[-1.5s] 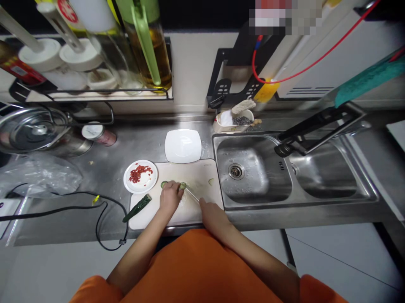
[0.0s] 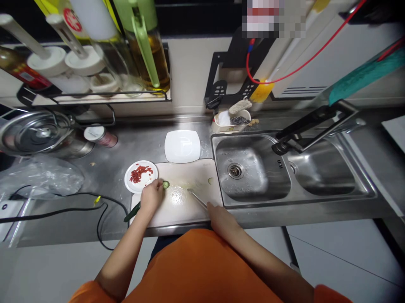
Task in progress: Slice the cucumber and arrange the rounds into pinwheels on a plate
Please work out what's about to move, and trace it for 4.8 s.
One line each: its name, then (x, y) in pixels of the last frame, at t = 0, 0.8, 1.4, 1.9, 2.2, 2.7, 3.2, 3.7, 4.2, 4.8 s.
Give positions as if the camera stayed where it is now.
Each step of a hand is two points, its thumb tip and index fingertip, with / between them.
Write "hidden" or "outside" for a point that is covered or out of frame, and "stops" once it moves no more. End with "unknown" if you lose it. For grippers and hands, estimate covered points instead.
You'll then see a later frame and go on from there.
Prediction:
black-handled kitchen knife: (203, 204) (207, 205) (211, 181) stops
white square plate: (182, 146) (182, 146) (182, 146) (182, 146) (183, 145) (185, 164) (188, 180) stops
left hand: (160, 185)/(162, 183) (167, 185)/(169, 185) (166, 184)/(168, 183) (169, 169)/(168, 165) (170, 156)/(166, 155) (170, 179)/(167, 178) (173, 195)/(170, 194) (161, 191)/(160, 187) (161, 187)/(163, 184) (161, 187)/(163, 187)
right hand: (216, 214)/(209, 210) (216, 214)/(209, 204) (217, 198)/(212, 184) (207, 178)/(208, 169) (201, 155)/(200, 153) (206, 176)/(204, 172) (207, 192)/(209, 183) (206, 191)/(207, 181) (200, 194)/(198, 188) (192, 193)/(190, 190)

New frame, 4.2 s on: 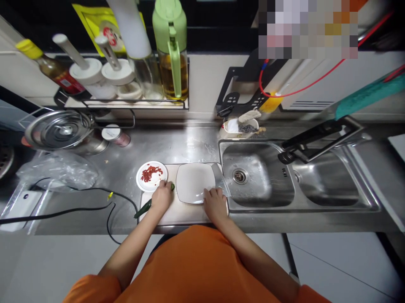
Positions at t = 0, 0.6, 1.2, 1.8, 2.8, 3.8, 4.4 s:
thin cucumber slice: (171, 186) (173, 187) (189, 185) (195, 177) (196, 170) stops
left hand: (170, 188)/(171, 186) (170, 188)/(172, 188) (186, 179)/(186, 184) (194, 174)/(192, 174) (192, 165)/(191, 166) (192, 165)/(192, 166) (171, 172)/(172, 170)
right hand: (207, 197)/(205, 191) (200, 195)/(198, 193) (194, 185)/(193, 185) (199, 179)/(198, 180) (201, 170)/(200, 171) (198, 179)/(195, 172) (202, 182)/(202, 185)

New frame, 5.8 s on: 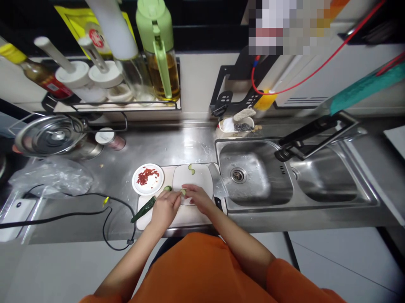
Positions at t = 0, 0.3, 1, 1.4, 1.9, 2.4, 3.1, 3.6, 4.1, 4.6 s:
thin cucumber slice: (183, 192) (187, 193) (192, 183) (192, 169) stops
left hand: (179, 196)/(182, 193) (183, 196)/(185, 195) (191, 182)/(189, 179) (187, 171)/(189, 170) (188, 171)/(188, 169) (188, 171)/(189, 169) (189, 172)/(190, 173) (164, 183)/(163, 180) (166, 190)/(165, 192) (165, 190)/(165, 192)
right hand: (185, 193)/(182, 187) (188, 192)/(188, 190) (196, 182)/(195, 182) (196, 168)/(194, 169) (196, 166)/(194, 167) (196, 165)/(194, 168) (195, 166)/(195, 168) (202, 181)/(201, 184) (200, 197)/(200, 201) (197, 198)/(196, 202)

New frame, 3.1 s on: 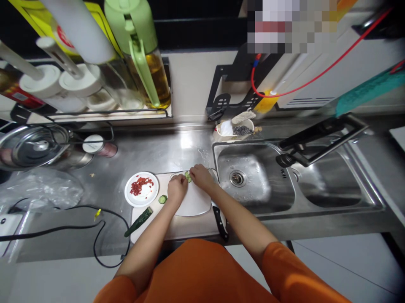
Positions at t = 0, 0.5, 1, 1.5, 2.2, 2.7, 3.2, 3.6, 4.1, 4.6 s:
thin cucumber slice: hidden hidden hidden (162, 199) (183, 200) (192, 197) (201, 191) (202, 191) stops
left hand: (185, 180)/(186, 181) (158, 193)/(157, 190) (160, 201)/(159, 202) (160, 201)/(159, 202) (181, 194)/(184, 200) (191, 198)/(192, 193) (198, 191)/(199, 191) stops
right hand: (191, 173)/(191, 174) (199, 190)/(198, 193) (196, 207)/(196, 211) (194, 209)/(193, 212) (186, 200)/(186, 201) (195, 196)/(195, 197) (207, 188)/(206, 187) (207, 186)/(206, 187) (208, 199)/(206, 190) (210, 201)/(207, 189)

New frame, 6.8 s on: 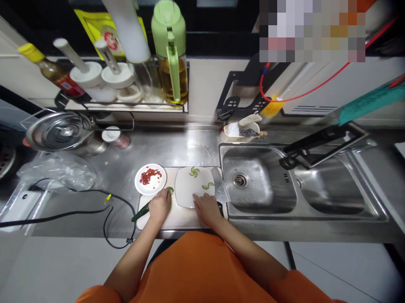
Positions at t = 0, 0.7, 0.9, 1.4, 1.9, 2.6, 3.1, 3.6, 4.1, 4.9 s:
thin cucumber slice: (170, 190) (169, 190) (169, 190) (167, 190) (170, 188) (208, 190) (209, 187) stops
left hand: (168, 193)/(168, 190) (165, 192)/(166, 190) (166, 192)/(167, 191) (164, 192)/(165, 192) (167, 183)/(169, 188) (205, 188)/(206, 184) (205, 184)/(207, 182) (206, 183)/(209, 181) (207, 182)/(208, 182) (201, 180)/(203, 181)
right hand: (196, 202)/(193, 196) (175, 192)/(172, 190) (174, 192)/(170, 189) (171, 189)/(168, 191) (173, 188)/(174, 187) (213, 193)/(213, 193) (214, 191)/(211, 189) (213, 189)/(211, 189) (211, 191)/(209, 192) (212, 193)/(209, 193)

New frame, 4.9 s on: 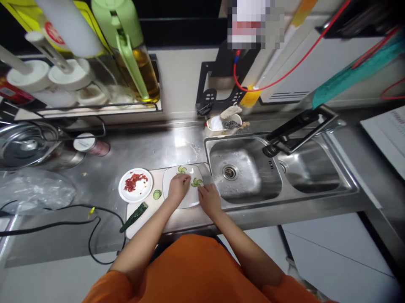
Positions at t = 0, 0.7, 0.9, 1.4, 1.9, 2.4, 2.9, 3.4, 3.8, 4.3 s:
thin cucumber slice: hidden hidden hidden (165, 197) (183, 196) stops
left hand: (188, 178)/(191, 179) (154, 197)/(153, 196) (154, 197)/(153, 196) (161, 199)/(162, 199) (180, 196)/(180, 197) (180, 201)/(183, 200) (179, 204)/(184, 200) (180, 205)/(185, 200) (156, 197)/(157, 193) (156, 196)/(155, 194)
right hand: (201, 190)/(198, 190) (190, 198)/(189, 199) (190, 199)/(189, 200) (180, 199)/(176, 194) (186, 196)/(186, 195) (187, 198)/(186, 198) (188, 211)/(183, 206) (188, 211)/(184, 208) (189, 208)/(185, 206) (187, 211)/(184, 210)

